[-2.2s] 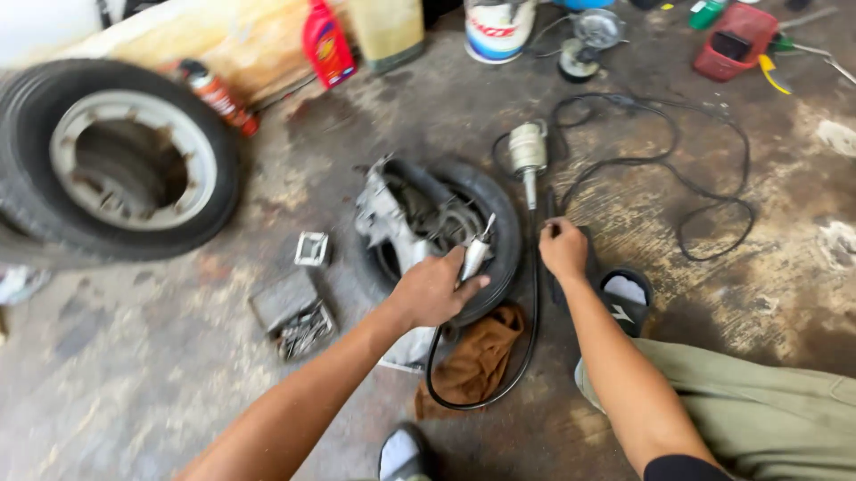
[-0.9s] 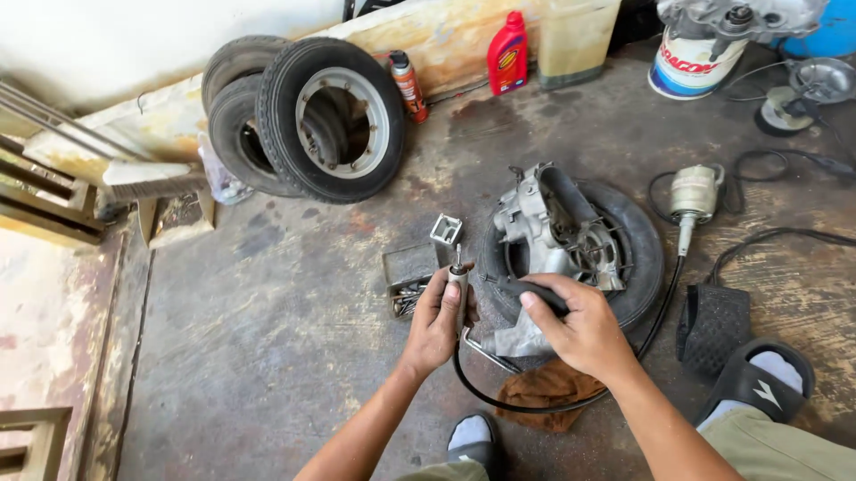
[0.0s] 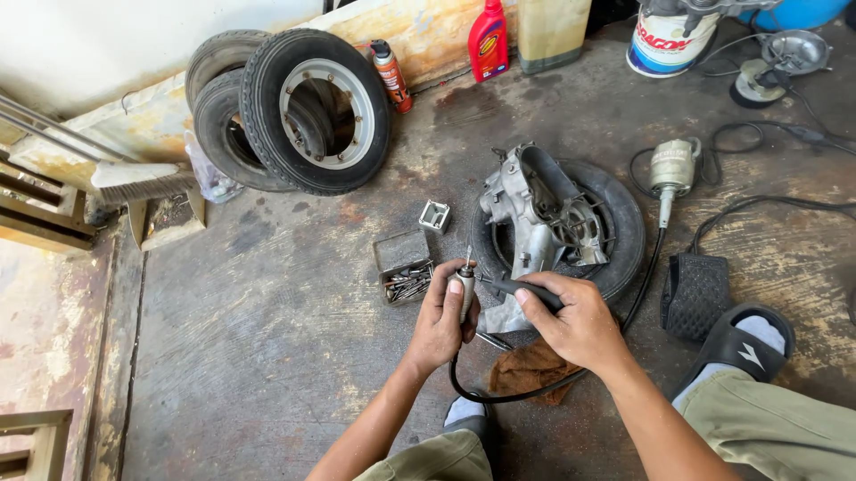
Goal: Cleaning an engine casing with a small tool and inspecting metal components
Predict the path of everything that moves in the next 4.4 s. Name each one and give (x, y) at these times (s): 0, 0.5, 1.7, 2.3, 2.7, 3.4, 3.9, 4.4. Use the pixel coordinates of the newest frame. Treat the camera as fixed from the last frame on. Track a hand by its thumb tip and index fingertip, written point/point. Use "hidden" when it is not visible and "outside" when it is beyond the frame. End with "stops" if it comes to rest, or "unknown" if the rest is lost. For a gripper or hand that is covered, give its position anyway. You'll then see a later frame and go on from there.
silver rotary tool handpiece with flexible shaft: (464, 294) (472, 298) (473, 339) (449, 339) (441, 337) (440, 332) (443, 329) (446, 328)
black-handled chuck key: (530, 291) (535, 292) (505, 330) (473, 330) (466, 304) (464, 305) (469, 308) (476, 321)
short metal burr bit: (468, 253) (477, 256) (476, 310) (439, 305) (428, 296) (424, 287) (430, 286) (431, 286)
left hand: (449, 281)/(469, 264) (455, 284)/(475, 269) (473, 331)/(484, 321) (442, 327)/(451, 321) (431, 326)/(442, 318) (424, 320)/(437, 309) (432, 317)/(444, 310) (434, 317)/(446, 311)
right hand: (524, 296)/(513, 290) (533, 297)/(519, 294) (497, 344)/(495, 321) (473, 333)/(478, 322) (463, 311)/(468, 299) (460, 309)/(456, 304) (465, 304)/(467, 307) (487, 318)/(481, 311)

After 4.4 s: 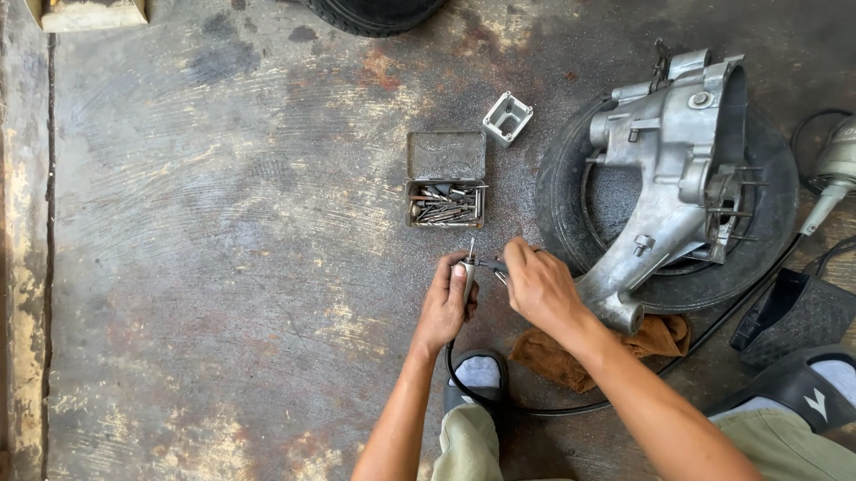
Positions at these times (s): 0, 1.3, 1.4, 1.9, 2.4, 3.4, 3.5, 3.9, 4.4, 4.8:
silver rotary tool handpiece with flexible shaft: (467, 283) (462, 287) (442, 288) (441, 284) (442, 279) (474, 293) (475, 294) (481, 296) (480, 297) (473, 288)
black-handled chuck key: (499, 269) (485, 228) (475, 232) (488, 185) (526, 192) (533, 239) (533, 238) (528, 239) (523, 242) (532, 264)
short metal burr bit: (472, 246) (466, 243) (463, 243) (448, 246) stops
long metal burr bit: hidden hidden hidden hidden hidden (499, 223) (509, 227) (507, 228) (504, 233) (483, 231)
left hand: (456, 267)/(470, 257) (454, 276)/(461, 272) (440, 275)/(444, 270) (426, 270)/(437, 262) (427, 266)/(439, 257) (462, 277)/(482, 266) (463, 278)/(484, 266) (470, 278)/(490, 267) (469, 280)/(489, 267) (459, 272)/(480, 259)
right hand: (514, 269)/(509, 258) (470, 235)/(476, 246) (468, 240)/(476, 245) (485, 190)/(487, 182) (508, 196)/(506, 202) (498, 250)/(489, 231) (501, 246)/(490, 239) (502, 255)/(499, 252) (500, 259)/(504, 267) (518, 277)/(521, 250)

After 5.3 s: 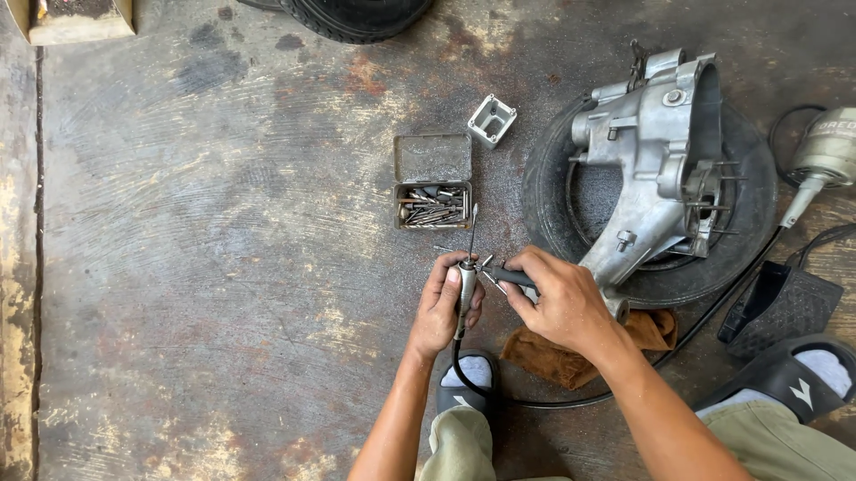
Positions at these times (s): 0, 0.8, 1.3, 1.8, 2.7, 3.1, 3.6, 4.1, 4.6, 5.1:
silver rotary tool handpiece with flexible shaft: (465, 289) (472, 284) (473, 282) (478, 284) (493, 298) (524, 316) (646, 311) (723, 286) (713, 286) (746, 291)
black-handled chuck key: (512, 277) (512, 273) (499, 274) (510, 274) (515, 285) (530, 293) (610, 301) (595, 346) stops
long metal burr bit: (472, 230) (483, 228) (485, 232) (496, 233) (522, 251) (566, 276) (706, 262) (793, 235) (782, 245) (822, 269)
aluminium engine casing: (651, 174) (651, 174) (651, 174) (651, 174) (651, 174) (651, 174) (651, 174) (675, 163) (654, 160) (692, 167)
left hand: (451, 271)/(472, 256) (459, 271)/(477, 259) (462, 270)/(479, 260) (468, 273)/(485, 263) (495, 287)/(507, 272) (524, 312)/(535, 296) (687, 313)/(649, 278) (666, 198)/(596, 170) (664, 192)/(591, 174) (673, 184)/(618, 177)
right hand: (509, 287)/(511, 277) (514, 283)/(517, 270) (502, 287)/(507, 268) (505, 275)/(511, 259) (527, 280)/(540, 315) (555, 306)/(562, 338) (628, 328)/(628, 315) (743, 263)/(723, 258) (734, 265)/(715, 262) (769, 274)/(748, 261)

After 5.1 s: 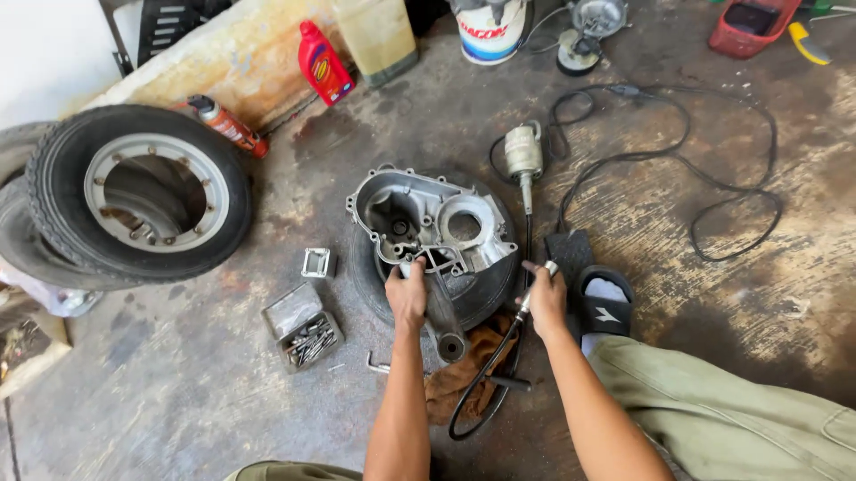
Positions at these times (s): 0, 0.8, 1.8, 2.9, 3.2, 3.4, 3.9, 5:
silver rotary tool handpiece with flexible shaft: (538, 286) (511, 324) (491, 335) (486, 333) (486, 333) (488, 330) stops
long metal burr bit: (563, 246) (505, 280) (474, 295) (471, 293) stops
left hand: (425, 255)/(409, 263) (420, 254)/(409, 267) (406, 259)/(406, 271) stops
right hand: (537, 268)/(527, 266) (502, 313)/(514, 304) (483, 334)/(491, 323) (480, 330)/(486, 322) (479, 331)/(485, 323) (478, 330)/(484, 323) (475, 329)/(482, 323) (477, 322)/(480, 318)

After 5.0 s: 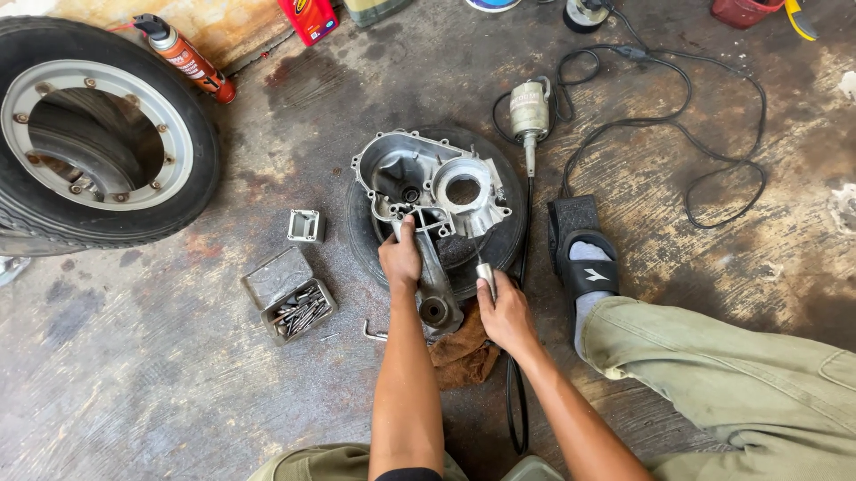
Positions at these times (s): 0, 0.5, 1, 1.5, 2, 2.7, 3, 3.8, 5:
right hand: (484, 280)/(485, 276) (481, 285)/(483, 280) (483, 286)/(482, 280) (485, 288)/(490, 284) (485, 293)/(488, 287) (483, 295)/(485, 291) (480, 296)/(482, 291) (483, 295)/(483, 295) (488, 288)/(490, 284)

